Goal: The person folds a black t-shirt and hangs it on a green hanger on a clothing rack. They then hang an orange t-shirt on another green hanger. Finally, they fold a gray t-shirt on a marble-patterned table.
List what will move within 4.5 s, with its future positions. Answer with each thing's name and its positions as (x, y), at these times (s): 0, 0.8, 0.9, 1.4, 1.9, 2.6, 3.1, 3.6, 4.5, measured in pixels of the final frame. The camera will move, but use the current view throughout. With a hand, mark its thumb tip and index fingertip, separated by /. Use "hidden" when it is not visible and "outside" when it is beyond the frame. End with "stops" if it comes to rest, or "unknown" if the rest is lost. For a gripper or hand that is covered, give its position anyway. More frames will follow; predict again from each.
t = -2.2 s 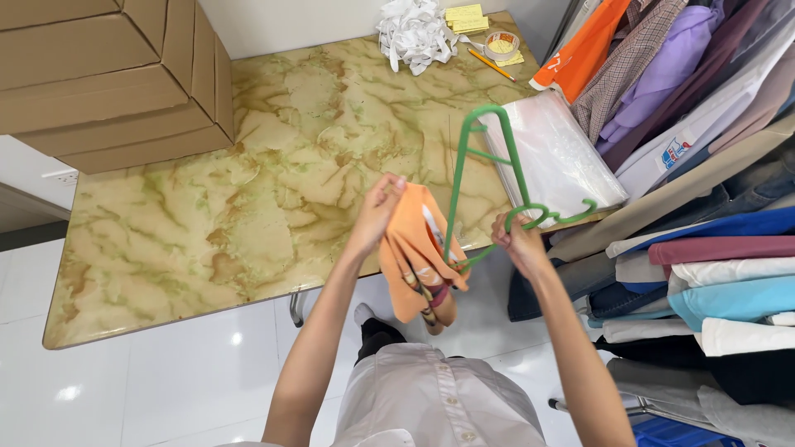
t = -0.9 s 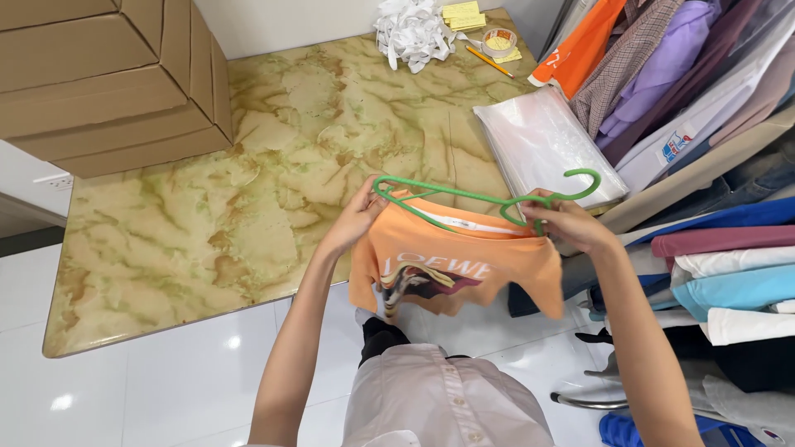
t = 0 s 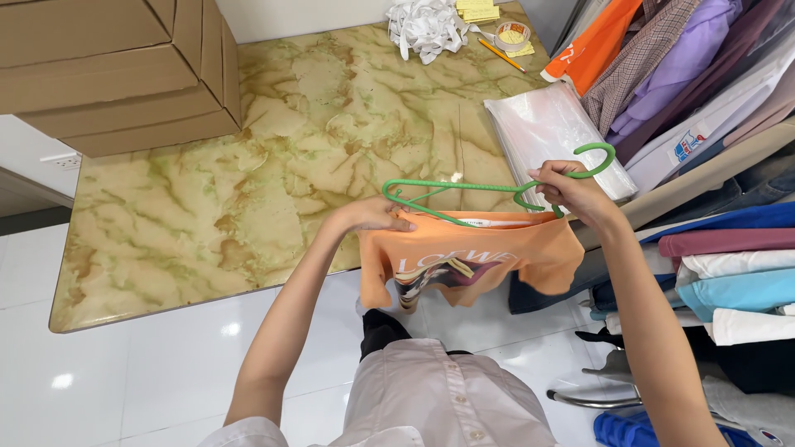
orange printed t-shirt: (462, 258) (465, 248) (466, 247) (480, 254) (470, 251) (488, 261) (525, 264) (504, 263) (475, 267)
green plastic hanger: (503, 196) (496, 188) (497, 185) (509, 180) (515, 189) (528, 192) (517, 201) (529, 195) (518, 199)
left hand: (411, 237)/(404, 222) (400, 230)/(417, 191) (408, 198)/(417, 197) (415, 224)/(407, 217) (408, 181)/(405, 185) (423, 200)/(419, 203) (424, 181)/(425, 190) (422, 246)/(423, 231) (457, 212)/(459, 177)
right hand: (534, 172)/(544, 188) (522, 165)/(530, 180) (526, 161)/(533, 177) (539, 155)/(545, 170) (538, 176)/(549, 195) (540, 174)/(563, 188) (504, 187)/(523, 195) (524, 178)/(542, 190) (510, 179)/(526, 198)

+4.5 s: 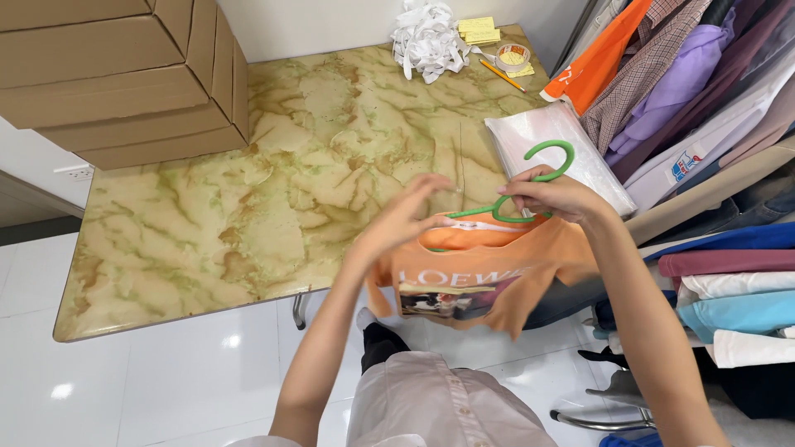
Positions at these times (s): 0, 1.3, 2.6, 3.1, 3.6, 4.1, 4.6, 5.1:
orange printed t-shirt: (470, 276) (408, 248) (442, 249) (458, 250) (503, 295) outside outside outside
green plastic hanger: (512, 209) (406, 166) (493, 169) (495, 178) (537, 223) (734, 342) outside outside
left hand: (451, 221)/(453, 187) (350, 197)/(326, 186) (333, 222)/(324, 213) (408, 207)/(393, 206) (441, 233)/(436, 226) (580, 295)/(573, 296) outside outside
right hand: (504, 189)/(520, 208) (544, 224)/(539, 212) (542, 206)/(552, 216) (554, 216)/(558, 219) (609, 299)/(599, 289) (794, 446)/(766, 414) outside outside

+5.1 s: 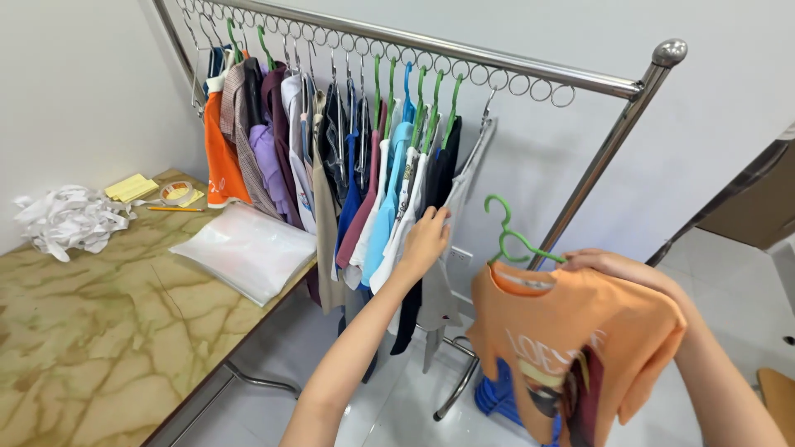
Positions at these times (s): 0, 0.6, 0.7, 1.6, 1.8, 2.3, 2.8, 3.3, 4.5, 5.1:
orange printed t-shirt: (569, 341) (549, 363) (543, 372) (490, 304) (465, 273) (449, 256) (433, 284) (433, 284) (433, 284) hidden
green plastic hanger: (513, 243) (473, 276) (469, 274) (483, 191) (479, 150) (475, 129) (470, 126) (470, 126) hidden hidden
gray t-shirt: (457, 211) (463, 208) (468, 210) (478, 218) (478, 218) (478, 218) (478, 218) (478, 218) hidden hidden
left hand: (445, 227)/(447, 216) (478, 237)/(469, 234) (478, 243)/(479, 239) (434, 225)/(435, 209) (444, 219)/(440, 201) (434, 213)/(425, 214) (462, 211)/(452, 208) (443, 212)/(425, 217) outside/(1, 358) outside
right hand: (577, 265)/(563, 268) (568, 322)/(545, 307) (565, 327)/(542, 303) (498, 229)/(497, 226) (480, 196)/(474, 196) (454, 169)/(456, 173) (497, 233)/(493, 215) (452, 235)/(458, 210) (158, 244)/(150, 240) (94, 231)/(91, 226)

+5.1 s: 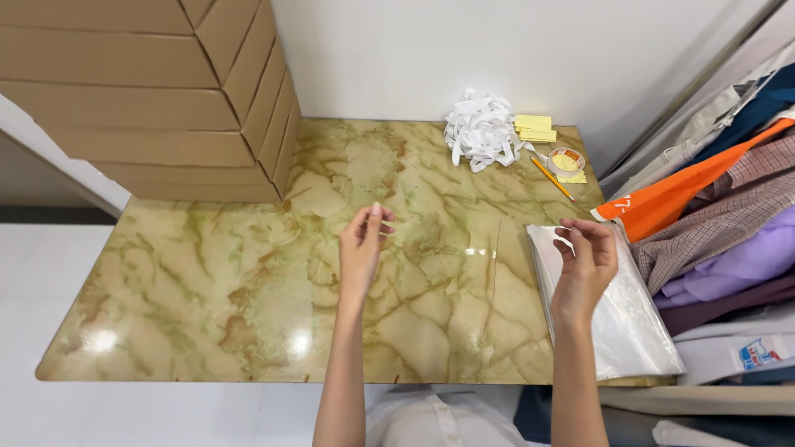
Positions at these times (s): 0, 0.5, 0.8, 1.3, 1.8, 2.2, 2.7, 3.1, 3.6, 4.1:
left hand: (377, 206)/(392, 214) (328, 235)/(324, 228) (333, 243)/(322, 227) (331, 250)/(318, 236) (333, 248)/(321, 234) unknown
right hand: (576, 230)/(579, 224) (524, 227)/(523, 218) (490, 254)/(496, 238) (490, 257)/(499, 239) (492, 258)/(500, 239) (493, 253)/(500, 233) (493, 255)/(501, 236) (493, 254)/(500, 235) (492, 252)/(502, 236) (519, 259)/(518, 249)

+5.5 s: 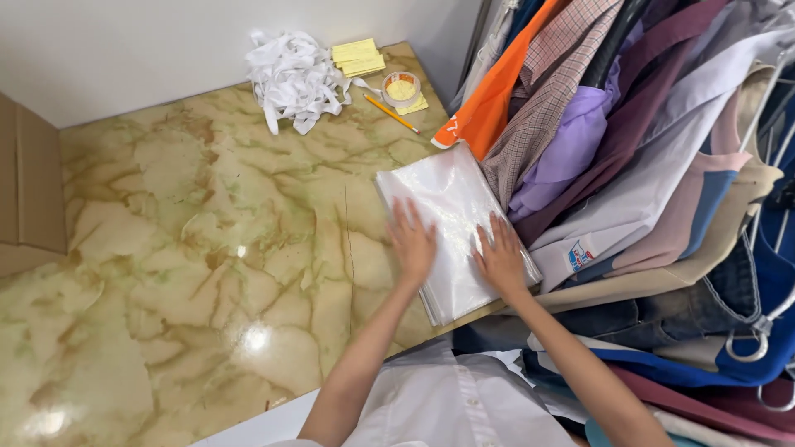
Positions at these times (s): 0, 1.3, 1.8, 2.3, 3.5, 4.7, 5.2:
left hand: (435, 225)/(409, 200) (427, 234)/(431, 220) (497, 384)/(510, 364) outside outside outside outside
right hand: (475, 248)/(479, 224) (535, 279)/(537, 257) outside/(613, 394) outside outside outside outside

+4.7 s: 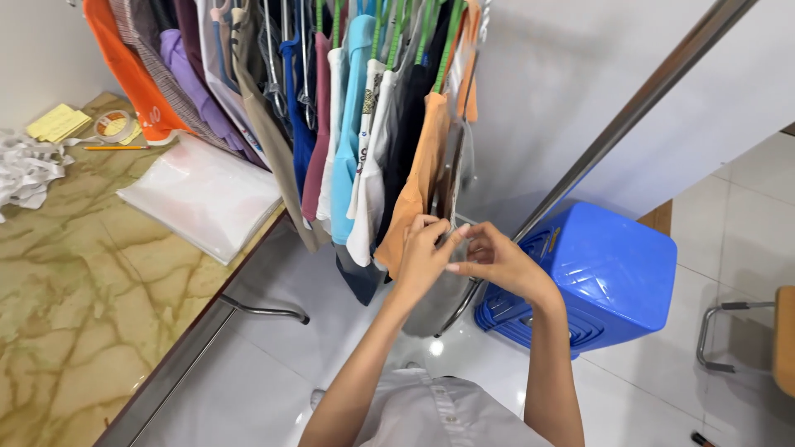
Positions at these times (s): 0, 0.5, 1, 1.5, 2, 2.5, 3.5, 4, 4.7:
gray t-shirt: (445, 267) (459, 296) (406, 313) (358, 297) (284, 362) (276, 370) (273, 351) (244, 373) (256, 387)
left hand: (466, 233)/(443, 250) (458, 222)/(443, 229) (412, 288)/(395, 263) (305, 332)/(303, 323) (159, 413)/(136, 407) (111, 380)/(92, 391) (117, 360)/(128, 346) (160, 371)/(181, 364) (149, 418)/(98, 366)
right hand: (448, 271)/(462, 243) (460, 238)/(471, 225) (397, 278)/(385, 273) (345, 264)/(334, 268) (308, 292)/(307, 293) (298, 315)/(301, 317) (302, 281)/(316, 285) (182, 375)/(180, 360) (199, 378)/(186, 370)

